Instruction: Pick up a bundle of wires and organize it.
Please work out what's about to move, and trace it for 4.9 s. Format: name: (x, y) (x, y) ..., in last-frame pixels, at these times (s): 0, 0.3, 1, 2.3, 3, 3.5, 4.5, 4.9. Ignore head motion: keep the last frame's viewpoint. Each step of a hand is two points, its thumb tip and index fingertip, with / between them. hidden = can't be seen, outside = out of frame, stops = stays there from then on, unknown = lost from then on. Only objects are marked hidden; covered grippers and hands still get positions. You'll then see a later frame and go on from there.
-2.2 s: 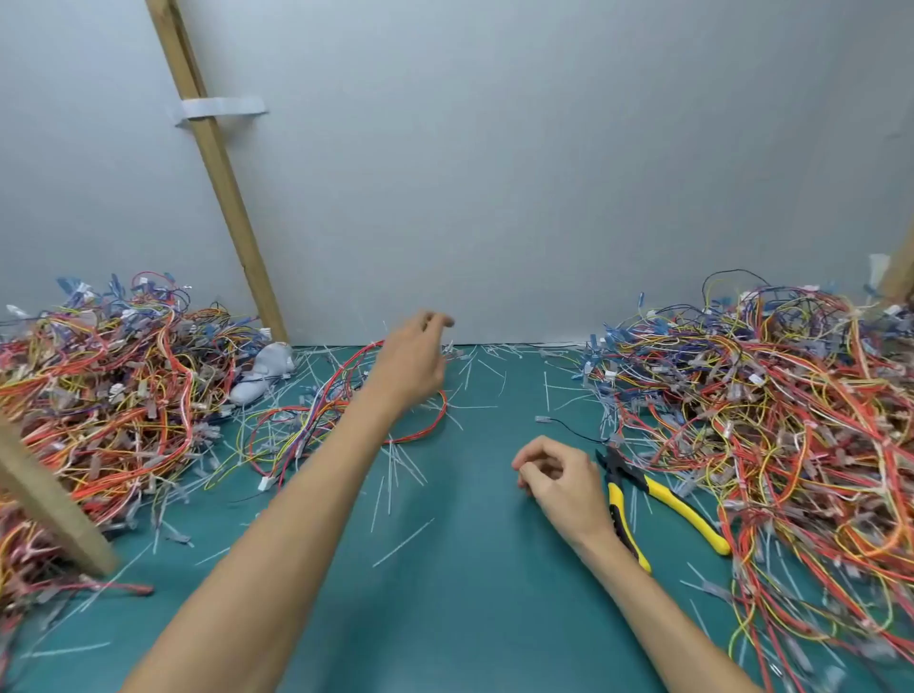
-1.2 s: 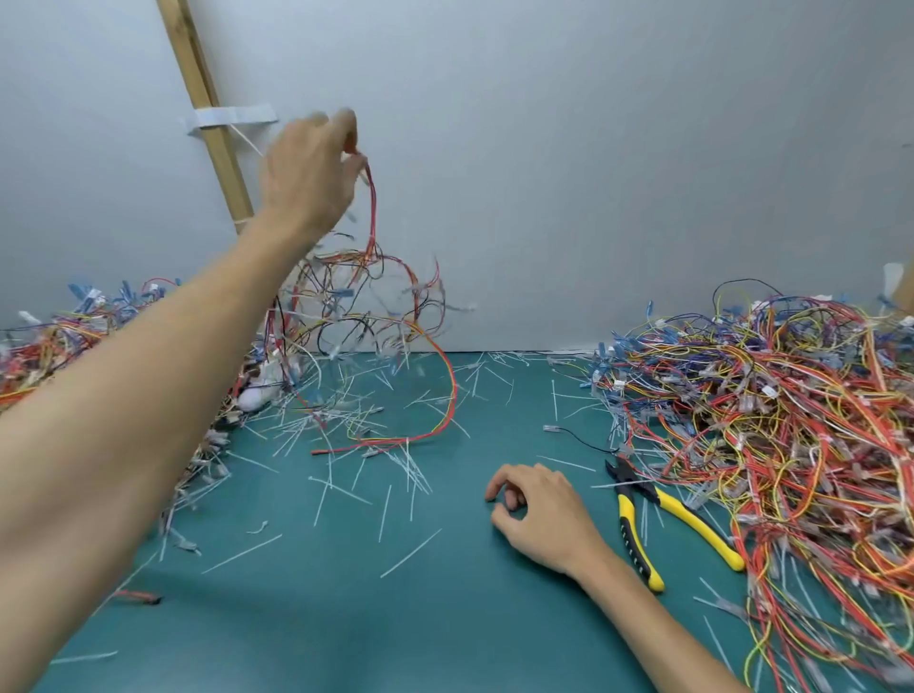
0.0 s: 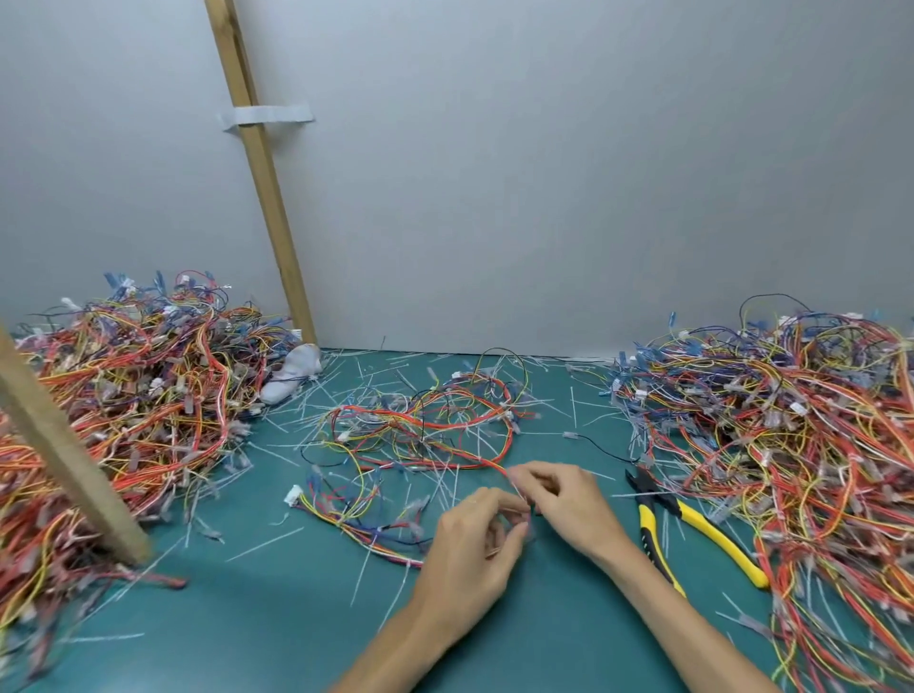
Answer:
red and yellow wire harness: (414, 543) (408, 556) (488, 558) (516, 540) (536, 506) (531, 476) (512, 464) (493, 464)
tangled orange and yellow wire harness: (426, 414) (426, 414) (449, 419) (375, 440) stops
left hand: (526, 526)/(529, 517) (538, 533)/(543, 516) (446, 416)/(444, 410) (394, 438)/(398, 390) (455, 519)/(452, 489) (471, 472)/(462, 470) (471, 486)/(479, 449) (460, 455)/(471, 438)
right hand: (508, 469)/(506, 490) (516, 483)/(505, 479) (531, 477)/(519, 474) (569, 447)/(552, 440) (587, 430)/(578, 434) (585, 439)/(574, 432) (542, 401)/(534, 391) (512, 452)/(499, 448)

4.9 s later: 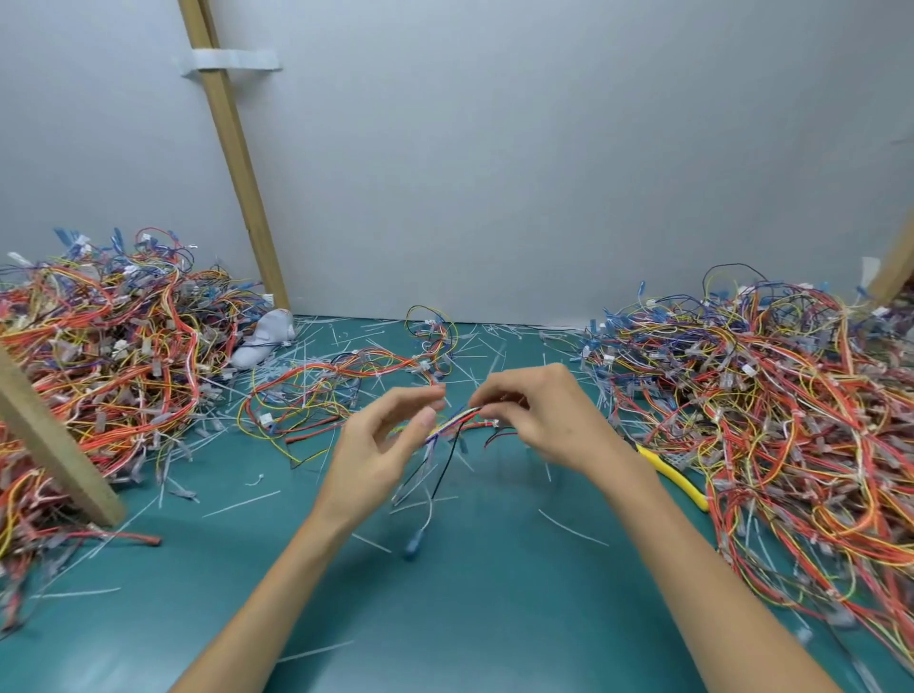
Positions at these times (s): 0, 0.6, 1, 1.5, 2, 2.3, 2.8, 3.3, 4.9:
red and yellow wire harness: (464, 420) (476, 393) (458, 401) (475, 391) (552, 401) (563, 407) (603, 426) (618, 420) (610, 429)
tangled orange and yellow wire harness: (343, 383) (343, 383) (343, 383) (343, 383) (358, 385) (359, 386) (365, 393) (369, 394) (335, 394)
left hand: (432, 412)/(444, 397) (405, 403)/(405, 426) (412, 407)/(414, 429) (420, 413)/(427, 421) (364, 422)/(366, 408) (349, 405)/(366, 423) (346, 429)/(333, 440) (371, 458)/(368, 445) (317, 428)/(324, 423)
right hand: (483, 410)/(471, 407) (507, 389)/(503, 391) (470, 414)/(469, 393) (490, 385)/(478, 383) (533, 349)/(515, 345) (542, 347)/(530, 339) (588, 372)/(585, 368) (609, 347)/(607, 339) (594, 363)/(598, 355)

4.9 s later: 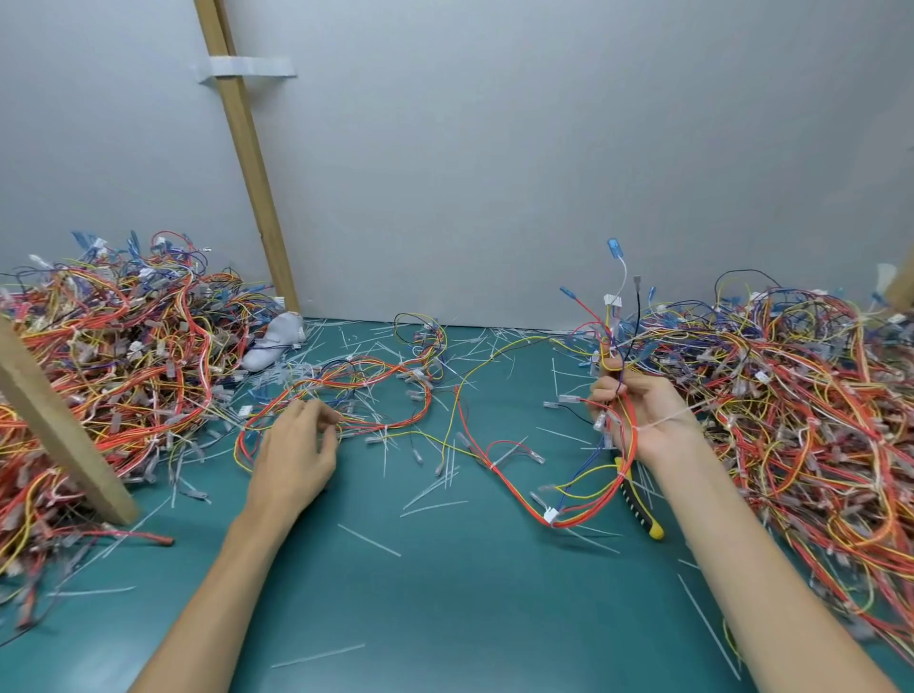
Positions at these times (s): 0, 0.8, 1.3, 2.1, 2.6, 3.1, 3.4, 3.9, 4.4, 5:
red and yellow wire harness: (623, 436) (634, 449) (596, 487) (595, 491) (584, 506) (575, 510) (576, 511) (543, 516) (540, 513) (525, 499)
left hand: (328, 431)/(335, 425) (561, 547)/(547, 560) (569, 555)/(555, 588) (547, 491)/(539, 579) (532, 473)/(534, 543) (434, 412)/(452, 396) (500, 452)/(525, 441) (493, 439)/(503, 443) (510, 441)/(509, 446) (507, 434)/(517, 430)
right hand: (607, 369)/(611, 361) (593, 344)/(598, 322) (552, 390)/(534, 387) (541, 404)/(522, 390) (530, 421)/(527, 397) (528, 439)/(503, 411) (530, 426)/(508, 411) (484, 430)/(487, 418) (571, 442)/(559, 455) (536, 498)/(525, 479)

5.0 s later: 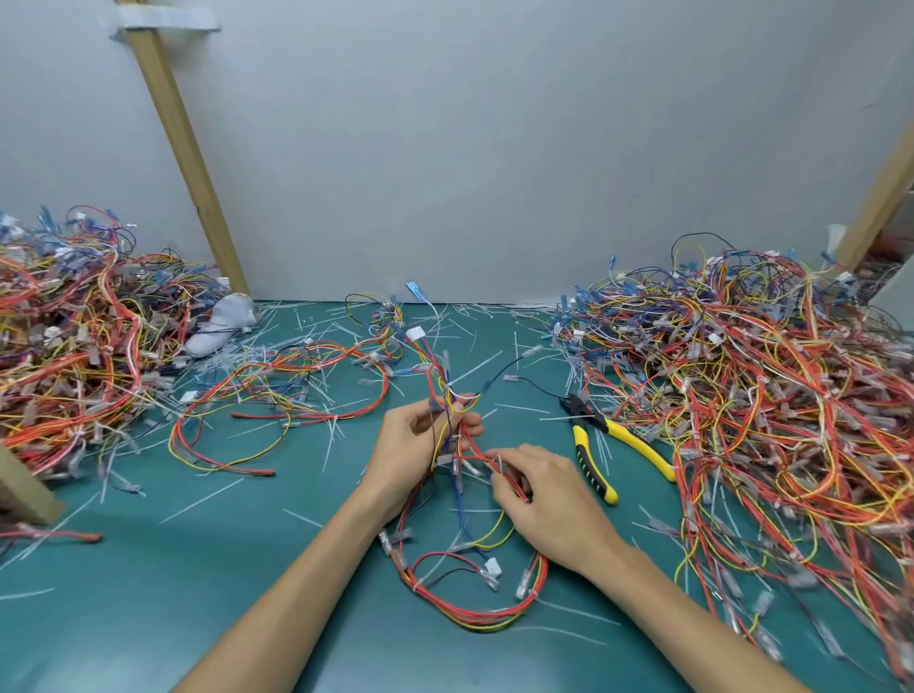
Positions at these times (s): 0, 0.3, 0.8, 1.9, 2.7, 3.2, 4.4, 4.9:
red and yellow wire harness: (478, 472) (486, 465) (488, 445) (512, 441) (515, 440) (517, 440) (516, 447) (500, 469)
left hand: (460, 407)/(471, 401) (458, 406)/(468, 400) (439, 382)/(453, 373) (437, 348)/(470, 336) (447, 357)/(468, 350) (437, 351)/(465, 361) (430, 432)/(454, 432) (409, 413)/(468, 439)
right hand: (489, 470)/(479, 451) (498, 466)/(485, 453) (503, 458)/(492, 436) (524, 468)/(490, 455) (526, 465)/(495, 450) (529, 466)/(496, 449) (527, 407)/(508, 388) (538, 390)/(502, 386)

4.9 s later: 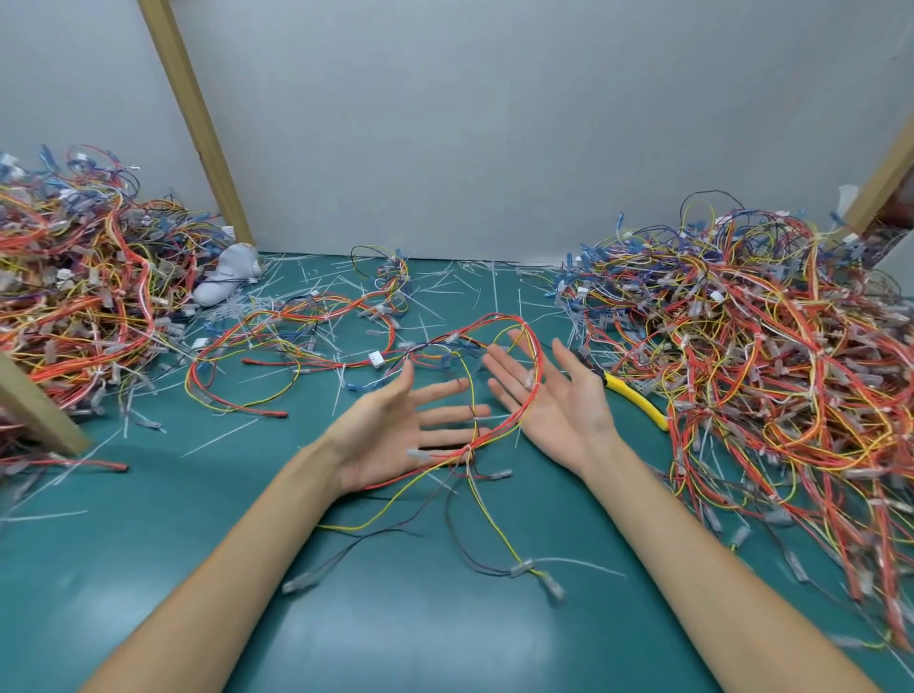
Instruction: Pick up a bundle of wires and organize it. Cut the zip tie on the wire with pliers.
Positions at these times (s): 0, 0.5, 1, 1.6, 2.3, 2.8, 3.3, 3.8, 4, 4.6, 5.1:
red and yellow wire harness: (503, 414) (501, 412) (508, 400) (476, 399) (470, 380) (432, 467) (338, 477) (339, 474) (327, 471) (316, 474) (314, 474)
yellow-handled pliers: (617, 386) (617, 386) (617, 386) (617, 386) (617, 386) (617, 386) (617, 386) (617, 386) (590, 370) (572, 340) (554, 378)
left hand: (418, 359)/(473, 386) (412, 363)/(458, 390) (425, 331)/(447, 347) (465, 289)/(475, 291) (526, 320)/(508, 306) (490, 383)/(489, 388) (497, 398)/(496, 385) (489, 398)/(485, 400) (469, 392)/(467, 401) (463, 383)/(465, 399) (461, 377)/(465, 396)
right hand: (542, 341)/(506, 338) (529, 353)/(507, 336) (505, 374)/(478, 369) (480, 422)/(461, 415) (563, 275)/(550, 290) (514, 356)/(510, 369) (521, 365)/(510, 367) (566, 371)/(615, 369) (569, 400)/(620, 369) (570, 370)/(581, 350) (555, 413)/(553, 376)

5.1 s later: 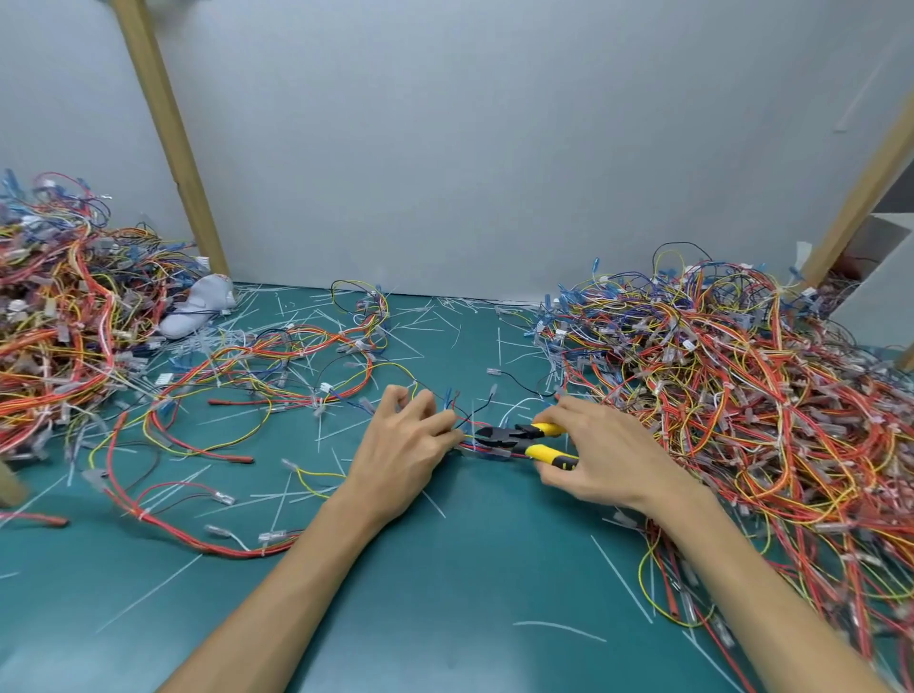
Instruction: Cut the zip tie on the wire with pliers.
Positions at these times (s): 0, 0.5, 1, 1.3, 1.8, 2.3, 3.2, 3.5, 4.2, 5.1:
red and yellow wire harness: (278, 529) (277, 528) (270, 536) (269, 534) (264, 538) (266, 539) (266, 543) (264, 546) (264, 546) (271, 542)
yellow-handled pliers: (534, 443) (545, 443) (566, 445) (567, 438) (566, 446) (555, 456) (497, 449) (478, 457) (502, 456) (548, 454)
left hand: (439, 423)/(442, 442) (448, 440)/(458, 441) (461, 456)/(464, 451) (458, 446)/(458, 443) (468, 448)/(472, 449) (461, 459)/(458, 460) stops
right hand: (533, 462)/(532, 422) (515, 465)/(536, 457) (516, 457)/(540, 498) (515, 447)/(539, 491) (518, 476)/(536, 472) (515, 489)/(528, 468) (516, 482)/(527, 443) (515, 482)/(527, 449) (518, 480)/(529, 448) (514, 481)/(523, 455)

